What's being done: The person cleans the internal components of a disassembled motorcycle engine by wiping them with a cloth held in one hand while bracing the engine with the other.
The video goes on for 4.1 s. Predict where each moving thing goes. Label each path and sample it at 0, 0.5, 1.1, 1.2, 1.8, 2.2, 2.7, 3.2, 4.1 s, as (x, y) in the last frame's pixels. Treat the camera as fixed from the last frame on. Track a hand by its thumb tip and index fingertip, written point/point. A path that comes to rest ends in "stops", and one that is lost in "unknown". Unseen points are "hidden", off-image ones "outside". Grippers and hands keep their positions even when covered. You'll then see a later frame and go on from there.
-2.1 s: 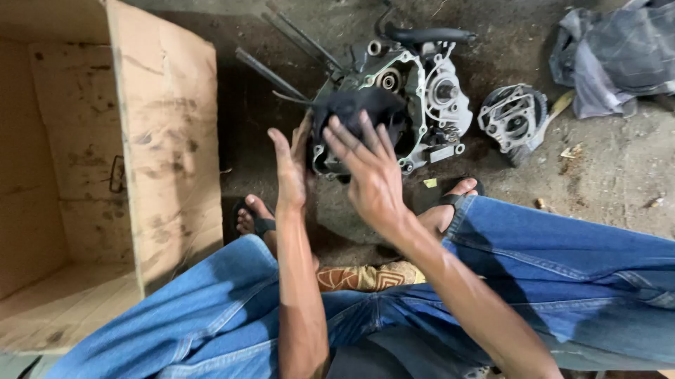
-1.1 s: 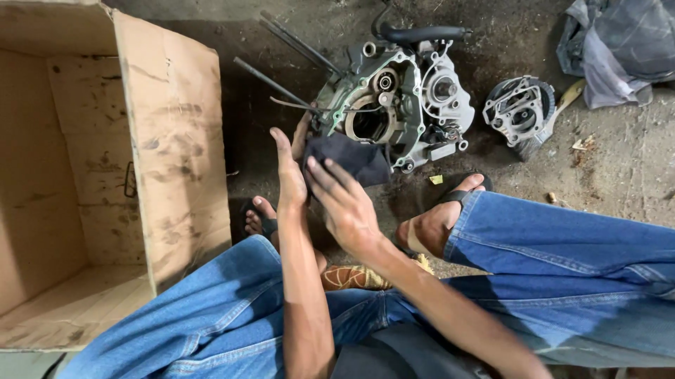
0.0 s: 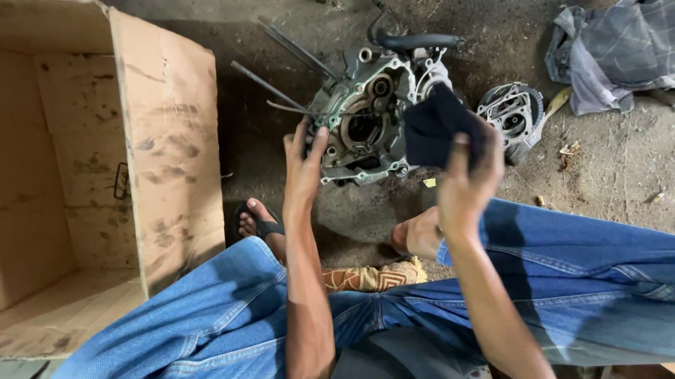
dark cleaning cloth: (439, 128) (386, 126) (378, 128) (377, 138) (384, 123) (385, 122) (385, 128) (388, 119) (387, 122)
left hand: (325, 132)/(309, 117) (308, 116)/(300, 111) (325, 110)/(313, 69) (326, 113)/(324, 74) (330, 121)/(327, 74) (326, 121)/(327, 76) (326, 122)/(330, 78) (329, 122)/(327, 77) (331, 124)/(329, 76)
right hand: (453, 138)/(457, 123) (373, 165)/(358, 129) (376, 177)/(353, 141) (392, 179)/(370, 153) (365, 171)/(349, 132) (362, 177)/(343, 134) (367, 177)/(344, 150) (364, 144)/(360, 115) (347, 153)/(343, 122)

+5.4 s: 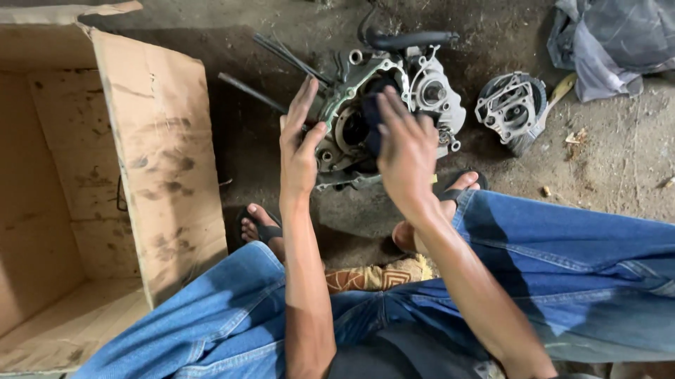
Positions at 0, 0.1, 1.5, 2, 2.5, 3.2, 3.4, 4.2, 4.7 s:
dark cleaning cloth: (378, 107) (377, 99) (403, 116) (373, 97) (386, 106) (391, 102) (381, 99) (359, 110) (362, 104)
left hand: (324, 124)/(313, 79) (324, 124)/(313, 78) (331, 125)/(310, 77) (329, 124)/(316, 73) (328, 122)/(325, 88) (332, 129)/(321, 101) (326, 127)/(318, 102) (278, 118)/(268, 110) (278, 116)/(269, 117)
right hand: (392, 128)/(384, 95) (388, 136)/(381, 98) (419, 132)/(412, 106) (389, 133)/(367, 102) (372, 139)/(348, 103) (359, 133)/(361, 93) (356, 127)/(356, 105) (361, 145)/(336, 113) (373, 148)/(346, 111)

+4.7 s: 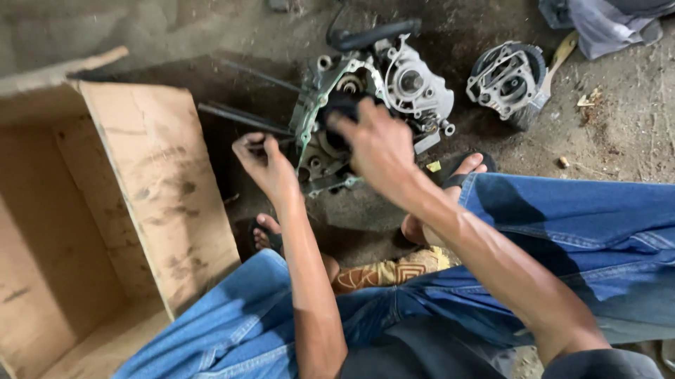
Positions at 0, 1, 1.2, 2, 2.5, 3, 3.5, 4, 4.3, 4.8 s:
dark cleaning cloth: (342, 114) (343, 118) (377, 121) (342, 129) (354, 104) (313, 118) (308, 130) (463, 80) (387, 71) (373, 73)
motorcycle engine crankcase: (363, 114) (363, 116) (363, 115) (362, 116) (362, 113) (363, 113) (363, 113) (362, 122) (346, 124) (337, 123)
left hand: (268, 137)/(260, 139) (266, 139)/(259, 139) (267, 139)/(260, 137) (281, 139)/(257, 136) (279, 139)/(256, 135) (282, 139)/(257, 138) (279, 139)/(256, 139) (298, 131)/(268, 136) (308, 128)/(261, 132) (308, 126)/(252, 131)
right hand: (360, 155)/(327, 123) (353, 153)/(351, 127) (376, 125)/(388, 113) (334, 151)/(325, 130) (336, 137)/(337, 103) (340, 108)/(346, 83) (327, 115)/(334, 97) (516, 80)/(502, 65) (418, 89)/(400, 71) (382, 104)/(376, 93)

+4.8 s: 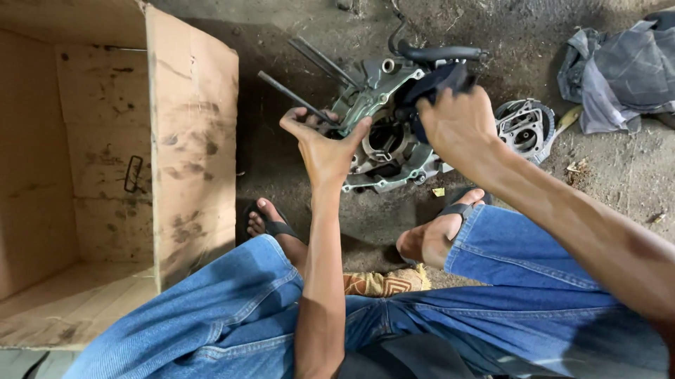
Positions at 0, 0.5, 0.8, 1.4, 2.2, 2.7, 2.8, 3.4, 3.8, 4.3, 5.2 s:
dark cleaning cloth: (437, 88) (462, 96) (437, 87) (431, 112) (395, 119) (397, 126) (405, 131) (437, 137) (422, 106) (420, 144) (420, 129)
motorcycle engine crankcase: (399, 124) (405, 126) (403, 123) (408, 129) (413, 124) (413, 126) (413, 125) (412, 127) (411, 128) (415, 126) (417, 130)
left hand: (367, 119)/(307, 108) (371, 122)/(314, 116) (371, 119)/(314, 115) (374, 126)/(318, 117) (375, 124)/(321, 114) (374, 124)/(321, 115) (374, 122)/(320, 115) (376, 124)/(318, 117) (377, 125)/(320, 118) stops
right hand: (437, 119)/(432, 108) (455, 135)/(443, 101) (427, 123)/(427, 114) (437, 118)/(429, 103) (392, 131)/(397, 103) (419, 108)/(416, 92) (424, 120)/(420, 98) (443, 136)/(439, 109) (400, 135)/(425, 103) (431, 138)/(433, 104) (407, 142)/(413, 100)

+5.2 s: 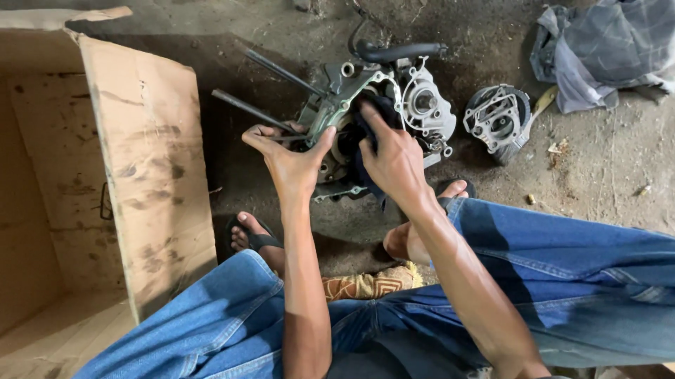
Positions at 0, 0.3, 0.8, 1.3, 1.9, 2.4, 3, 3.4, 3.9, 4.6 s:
dark cleaning cloth: (373, 126) (378, 108) (391, 146) (393, 150) (407, 122) (404, 133) (403, 148) (404, 143) (418, 143) (399, 150)
motorcycle engine crankcase: (371, 126) (374, 125) (372, 125) (365, 124) (363, 125) (356, 126) stops
right hand: (362, 141)/(362, 97) (359, 126)/(383, 83) (387, 146)/(388, 97) (397, 152)/(400, 130) (410, 157)/(404, 122) (415, 154)/(397, 125) (422, 166)/(402, 140) (413, 164)/(394, 140) (430, 153)/(403, 121) (411, 178)/(391, 147)

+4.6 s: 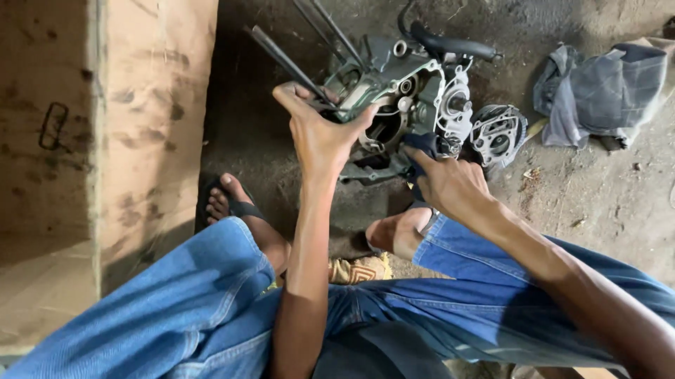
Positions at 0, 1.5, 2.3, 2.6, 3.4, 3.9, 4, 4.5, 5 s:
dark cleaning cloth: (420, 149) (410, 130) (407, 130) (406, 142) (408, 134) (399, 143) (397, 152) (402, 134) (436, 157)
motorcycle engine crankcase: (399, 109) (397, 116) (411, 118) (407, 113) (410, 117) (411, 119) (413, 117) (410, 114) (403, 115)
left hand: (373, 104)/(306, 92) (373, 109)/(304, 95) (355, 98)/(309, 105) (329, 99)/(301, 101) stops
right hand: (425, 180)/(412, 144) (418, 161)/(408, 126) (416, 160)/(411, 123) (413, 168)/(409, 128) (413, 163)/(408, 124) (421, 174)/(404, 139) (423, 175)/(400, 148) (419, 166)/(408, 134) (465, 137)/(437, 116)

